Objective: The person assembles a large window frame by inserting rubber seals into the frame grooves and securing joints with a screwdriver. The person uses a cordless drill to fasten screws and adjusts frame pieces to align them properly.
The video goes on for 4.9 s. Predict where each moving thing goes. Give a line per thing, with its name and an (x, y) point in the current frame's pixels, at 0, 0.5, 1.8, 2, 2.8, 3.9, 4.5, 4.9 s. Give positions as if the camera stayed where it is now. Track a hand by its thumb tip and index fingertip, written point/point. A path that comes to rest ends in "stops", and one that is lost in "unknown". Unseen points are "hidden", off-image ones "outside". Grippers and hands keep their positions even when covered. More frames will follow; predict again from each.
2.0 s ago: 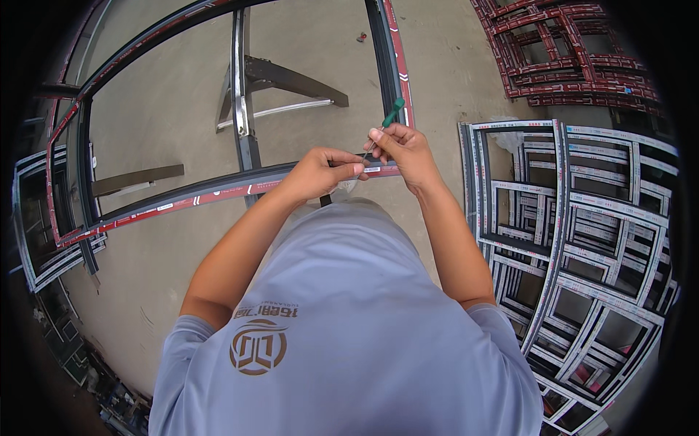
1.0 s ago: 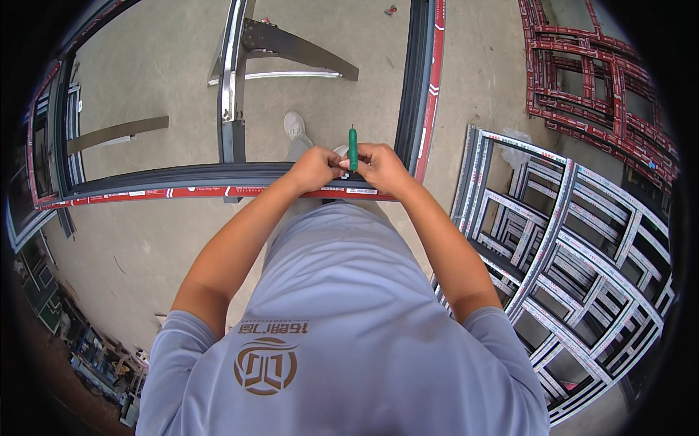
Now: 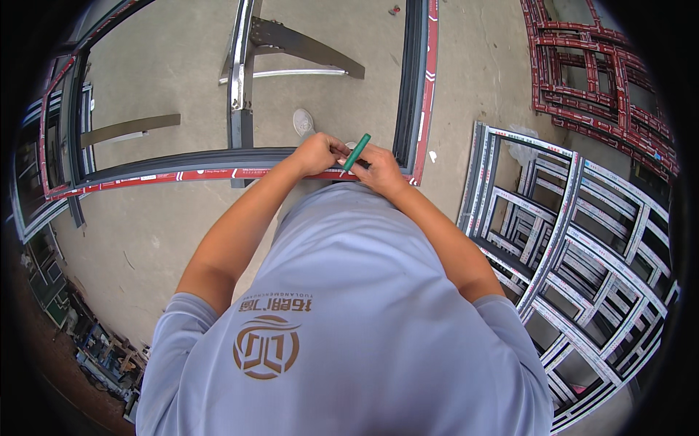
green T-handle hex key: (356, 154) (357, 152) (345, 152) (342, 146) (350, 147) (407, 139) (376, 147) (256, 197)
left hand: (343, 160)/(347, 155) (341, 158)/(345, 154) (336, 159)/(337, 155) (338, 159)/(339, 156) (340, 155)/(345, 150) (329, 150)/(333, 145) (303, 158)/(310, 152) (231, 219)/(236, 220)
right hand: (350, 163)/(347, 157) (351, 160)/(351, 154) (344, 162)/(354, 156) (344, 162)/(345, 155) (341, 160)/(346, 151) (377, 146)/(380, 144) (340, 162)/(343, 159) (236, 220)/(241, 214)

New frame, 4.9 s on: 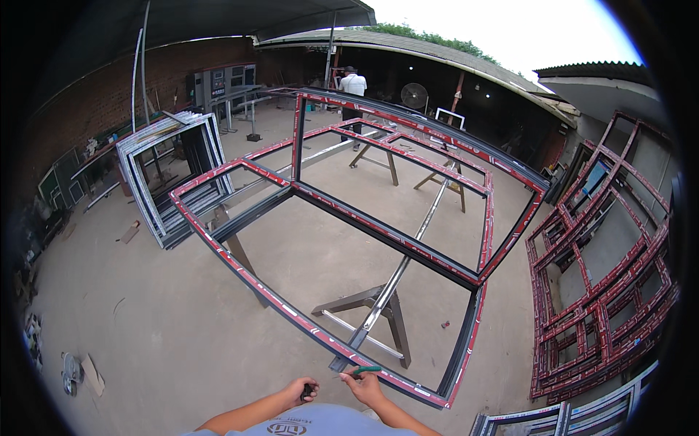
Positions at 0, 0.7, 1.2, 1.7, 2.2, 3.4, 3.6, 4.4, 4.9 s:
green T-handle hex key: (366, 371) (242, 388) (225, 339) (225, 284) (208, 261) (241, 218) (245, 214) (242, 217) (230, 219)
small black corner connector: hidden (216, 386) (207, 345) (206, 279) (198, 253) (218, 225) (218, 220) (220, 227) (221, 236)
small black corner connector: (307, 390) hidden hidden (191, 293) (183, 259) (205, 228) (205, 220) (207, 224) (210, 233)
left hand: (314, 380)/(317, 384) (214, 379)/(214, 372) (206, 342)/(203, 335) (190, 282)/(197, 285) (193, 254)/(197, 256) (214, 220)/(221, 227) (213, 218)/(223, 222) (215, 229)/(223, 227) (216, 239)/(225, 236)
right hand: (341, 376)/(343, 376) (225, 387)/(232, 387) (211, 344)/(220, 344) (210, 282)/(216, 280) (201, 255)/(206, 253) (240, 209)/(233, 220) (245, 206)/(235, 218) (236, 209)/(230, 222) (219, 218)/(226, 220)

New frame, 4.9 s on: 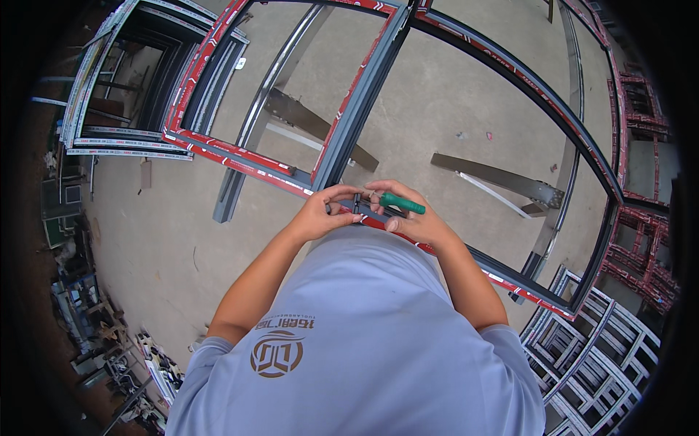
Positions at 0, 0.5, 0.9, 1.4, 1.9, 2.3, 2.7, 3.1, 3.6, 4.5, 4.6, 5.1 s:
green T-handle hex key: (398, 203) (384, 192) (363, 192) (361, 193) (357, 191) (348, 186) (338, 182) (337, 177) (358, 186) (362, 196) (367, 199) (359, 200)
small black corner connector: (357, 203) (348, 187) (336, 176) (335, 180) hidden hidden hidden hidden hidden hidden hidden hidden
small black corner connector: (329, 208) (332, 191) hidden hidden hidden hidden hidden hidden hidden hidden hidden hidden
left hand: (358, 223)/(360, 193) (350, 202)/(353, 175) (330, 185)/(336, 168) (333, 189)/(331, 161) (340, 180)/(317, 173) (342, 179)/(320, 172) (341, 182)/(322, 169) (339, 178)/(325, 170) (345, 178)/(324, 168) (345, 189)/(317, 175) stops
right hand: (382, 229)/(370, 190) (390, 201)/(386, 189) (366, 201)/(364, 189) (365, 201)/(361, 190) (359, 198)/(355, 190) (360, 194)/(357, 187) (348, 186)/(345, 180) (344, 180)/(342, 175) (364, 188)/(357, 182) (355, 194)/(365, 191) stops

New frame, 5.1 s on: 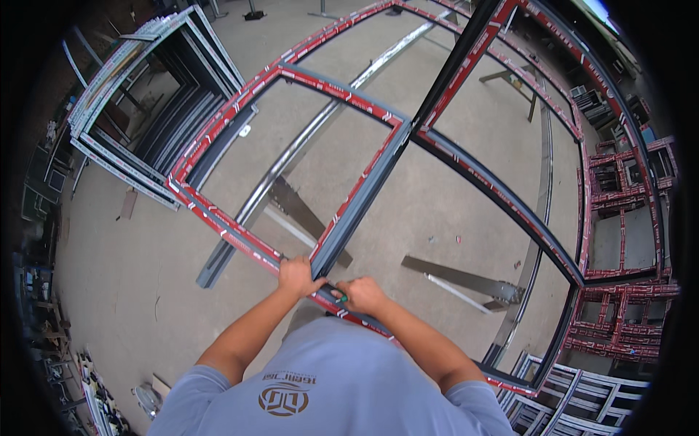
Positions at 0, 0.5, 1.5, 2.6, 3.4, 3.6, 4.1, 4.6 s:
green T-handle hex key: (341, 296) (332, 289) hidden (329, 283) (326, 278) (326, 276) (325, 272) (317, 278)
right hand: (335, 295)/(345, 292) (330, 292)/(336, 288) (327, 286)/(331, 280) (331, 286)/(332, 279) (333, 283)/(335, 278) (334, 282)/(336, 276) (330, 279)/(333, 274) (324, 285)/(329, 280)

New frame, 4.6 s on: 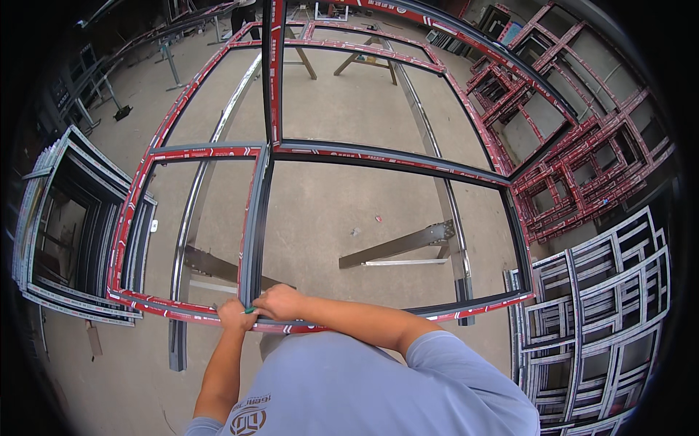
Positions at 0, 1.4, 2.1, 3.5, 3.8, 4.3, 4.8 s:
green T-handle hex key: (250, 311) hidden hidden hidden (265, 300) (266, 317) (265, 308)
right hand: (259, 314)/(262, 308) (245, 305)/(248, 297) (260, 314)/(252, 302) (274, 311)/(257, 302) (260, 303)/(258, 287) (275, 314)/(259, 306) (259, 299)/(255, 291)

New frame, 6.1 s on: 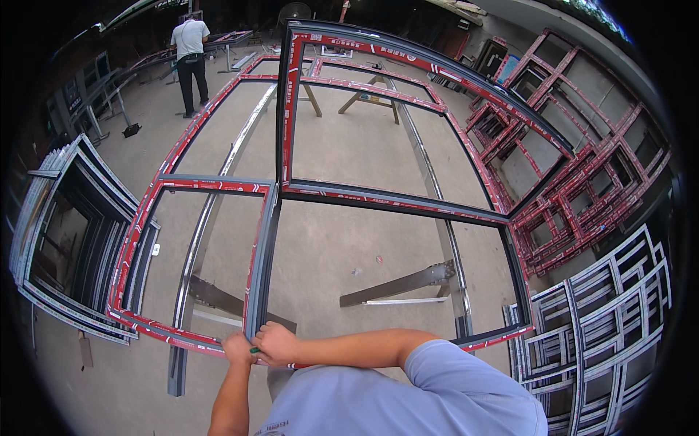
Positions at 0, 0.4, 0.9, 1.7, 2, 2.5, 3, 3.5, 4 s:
green T-handle hex key: (256, 350) (273, 342) (267, 348) (270, 348) (276, 346) (273, 348) (271, 350) stops
left hand: (254, 345)/(242, 341) (265, 339)/(247, 338) (260, 347)/(245, 342) (252, 339)/(244, 336) (261, 347)/(244, 331) (270, 362)/(260, 334) (273, 369)/(261, 336) (273, 367)/(262, 335) (272, 361)/(263, 336)
right hand: (263, 355)/(261, 346) (267, 331)/(268, 324) (274, 351)/(264, 338) (279, 357)/(262, 328) (269, 354)/(276, 345) (277, 349)/(270, 344) (281, 346)/(269, 348) (277, 345)/(274, 348) (268, 359)/(256, 343)

